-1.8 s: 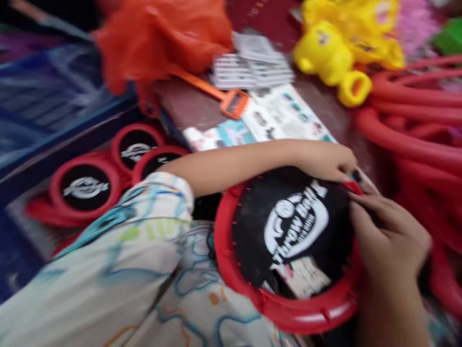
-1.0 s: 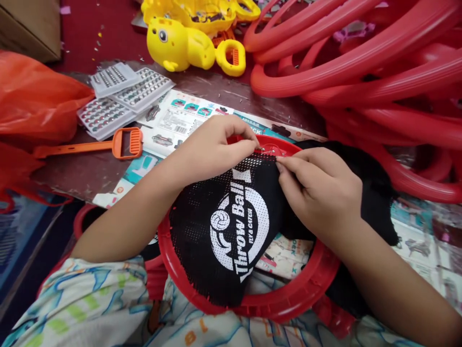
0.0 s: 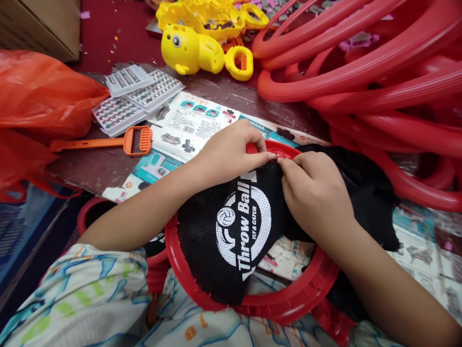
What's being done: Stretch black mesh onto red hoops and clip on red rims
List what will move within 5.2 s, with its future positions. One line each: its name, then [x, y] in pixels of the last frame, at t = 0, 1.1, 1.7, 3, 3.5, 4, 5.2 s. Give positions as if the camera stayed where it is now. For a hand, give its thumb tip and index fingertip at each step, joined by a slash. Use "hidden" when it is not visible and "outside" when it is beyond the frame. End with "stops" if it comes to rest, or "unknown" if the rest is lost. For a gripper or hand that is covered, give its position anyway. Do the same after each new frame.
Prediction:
black Throw Ball mesh: [235, 229] [236, 227] [237, 227] hidden hidden [238, 218] [234, 227]
right hand: [283, 167]/[276, 172] [297, 162]/[291, 145] [296, 163]/[291, 149] unknown

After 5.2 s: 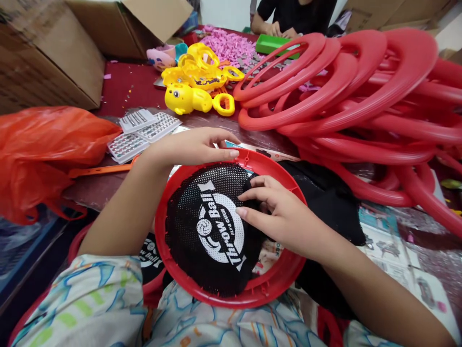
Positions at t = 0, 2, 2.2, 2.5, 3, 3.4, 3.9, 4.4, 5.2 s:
black Throw Ball mesh: [218, 227] hidden [228, 219] [219, 225] stops

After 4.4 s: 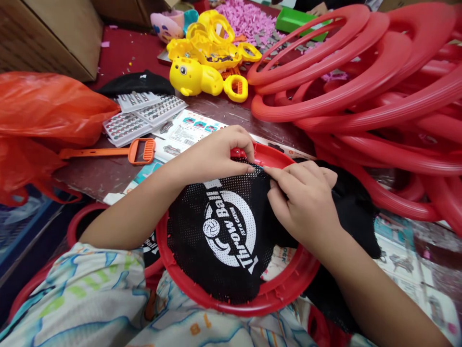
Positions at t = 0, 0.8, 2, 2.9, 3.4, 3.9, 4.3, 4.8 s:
red plastic hoop: [240, 229] [240, 230] [237, 228] [240, 216] [242, 222] [243, 223] [244, 225] [240, 219]
black Throw Ball mesh: [226, 228] [225, 230] [228, 229] [223, 219] [226, 228] [227, 229] [230, 229] [227, 224]
left hand: [249, 167]/[249, 163] [258, 165]/[252, 164] [257, 154]/[253, 157] [245, 147]/[244, 137] [239, 147]/[241, 136] [264, 141]/[241, 150] [260, 148]/[261, 148] [254, 149]/[250, 153]
right hand: [274, 179]/[263, 171] [266, 178]/[264, 183] [273, 170]/[267, 169] [257, 213]/[256, 217] [246, 201]/[259, 208] [240, 207]/[245, 214] [254, 200]/[248, 192] [245, 227]/[247, 215]

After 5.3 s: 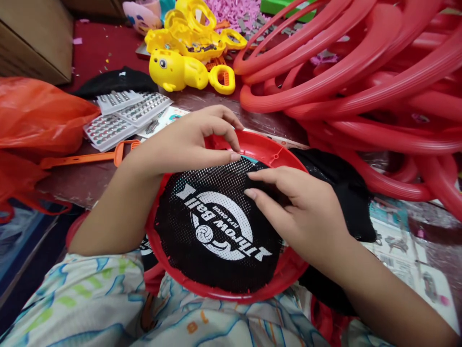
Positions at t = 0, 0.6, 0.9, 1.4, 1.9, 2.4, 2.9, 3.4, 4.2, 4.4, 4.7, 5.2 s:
red plastic hoop: [232, 217] [233, 218] [235, 219] [237, 219] [239, 222] [239, 217] [240, 219] [240, 219] [244, 216] [236, 232] [251, 237] [252, 221]
black Throw Ball mesh: [220, 225] [222, 226] [224, 226] [226, 227] [228, 227] [229, 225] [232, 226] [231, 225] [239, 221] [237, 234] [243, 233] [248, 230]
left hand: [238, 156]/[236, 153] [244, 157]/[234, 156] [245, 151]/[234, 151] [244, 146]/[233, 149] [242, 148]/[236, 152] [239, 150]/[233, 153] [252, 178]/[270, 162] [249, 174]/[263, 155] [232, 148]/[237, 110] [239, 157]/[238, 137] [256, 159]/[248, 154] [256, 160]/[247, 158]
right hand: [255, 185]/[245, 175] [262, 175]/[254, 163] [263, 172]/[249, 162] [264, 170]/[255, 156] [275, 168]/[257, 153] [283, 156]/[264, 139] [287, 153]/[268, 138] [283, 159]/[270, 149] [260, 186]/[266, 164] [256, 193]/[259, 182] [264, 185]/[262, 173] [274, 165]/[256, 165]

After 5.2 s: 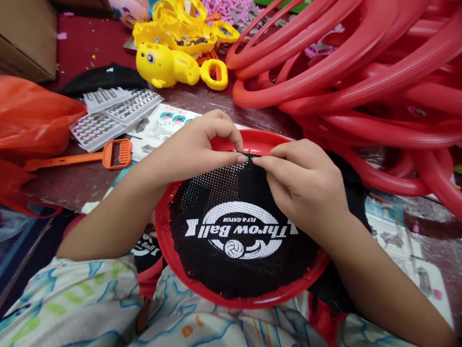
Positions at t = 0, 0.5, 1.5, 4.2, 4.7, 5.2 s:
red plastic hoop: [244, 220] [241, 217] [239, 218] hidden hidden [222, 242]
black Throw Ball mesh: [240, 229] [237, 229] [236, 230] hidden hidden [218, 229]
left hand: [247, 157]/[238, 154] [245, 142]/[236, 149] [235, 152]/[258, 145] [106, 317]/[100, 322] [121, 291]/[119, 291] [90, 215]/[111, 225]
right hand: [265, 161]/[248, 162] [265, 158]/[249, 151] [278, 154]/[271, 136] unknown

